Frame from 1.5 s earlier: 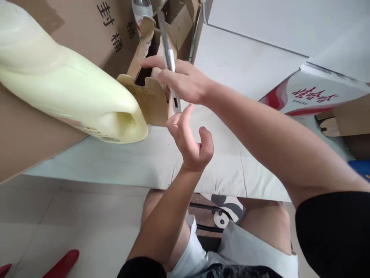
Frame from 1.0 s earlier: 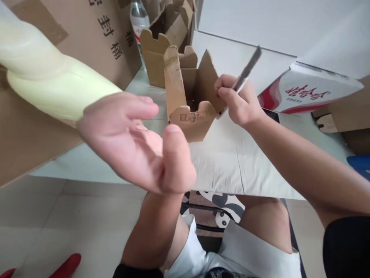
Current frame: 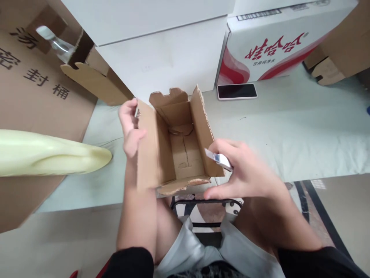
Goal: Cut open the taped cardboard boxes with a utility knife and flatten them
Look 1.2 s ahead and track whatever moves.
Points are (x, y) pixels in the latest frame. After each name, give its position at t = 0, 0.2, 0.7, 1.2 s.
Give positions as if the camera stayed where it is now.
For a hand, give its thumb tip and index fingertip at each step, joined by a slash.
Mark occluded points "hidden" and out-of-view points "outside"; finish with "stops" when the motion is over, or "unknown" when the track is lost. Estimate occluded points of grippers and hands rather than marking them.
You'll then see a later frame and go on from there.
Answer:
small brown cardboard box: (178, 143) (177, 137) (182, 143) (183, 151)
white utility knife: (220, 159) (219, 150) (234, 139) (221, 148)
right hand: (197, 189)/(218, 167) (201, 163)/(211, 160) (212, 143)/(206, 133) (201, 150)/(196, 155)

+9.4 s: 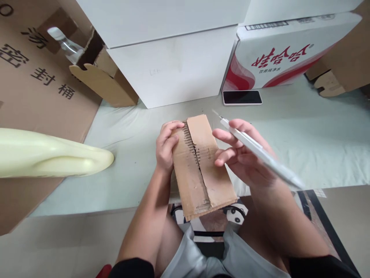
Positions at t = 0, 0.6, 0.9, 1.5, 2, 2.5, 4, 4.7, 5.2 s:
white utility knife: (257, 150) (266, 153) (274, 149) (231, 165) (228, 166) (230, 165) (231, 169) stops
right hand: (235, 151)/(228, 129) (259, 142)/(246, 159) (277, 136)/(244, 141) (205, 155)/(216, 151) (206, 155)/(218, 152) (208, 155)/(216, 150) (210, 159)/(219, 154) stops

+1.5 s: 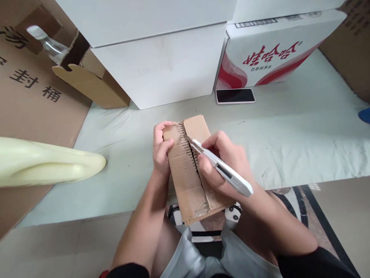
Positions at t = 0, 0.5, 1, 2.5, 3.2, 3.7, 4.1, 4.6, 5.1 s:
right hand: (195, 157)/(207, 152) (197, 157)/(209, 153) (198, 156)/(207, 152) (201, 161)/(210, 155) (199, 159)/(210, 155) (201, 161)/(208, 154) stops

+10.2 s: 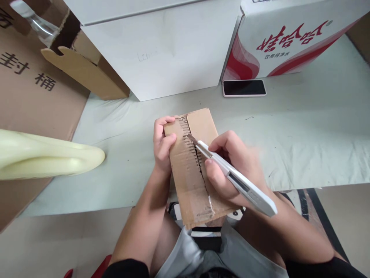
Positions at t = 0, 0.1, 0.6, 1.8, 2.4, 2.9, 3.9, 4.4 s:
white utility knife: (235, 176) (234, 176) (235, 177) (236, 178) (241, 182) (239, 182) stops

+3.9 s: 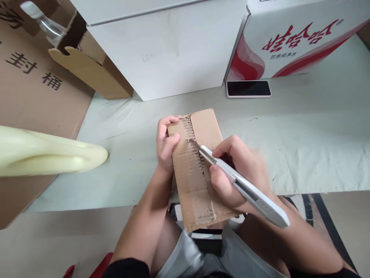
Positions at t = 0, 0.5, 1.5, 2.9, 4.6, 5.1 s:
small brown cardboard box: (202, 170) (202, 170) (202, 168) (205, 170) (195, 129) (196, 122)
white utility knife: (242, 184) (242, 184) (242, 185) (257, 178) (257, 141) (250, 138)
right hand: (213, 167)/(221, 162) (213, 168)/(220, 161) (205, 163)/(218, 163) (218, 163)/(222, 160) (233, 147)/(224, 114) (233, 146)/(235, 103)

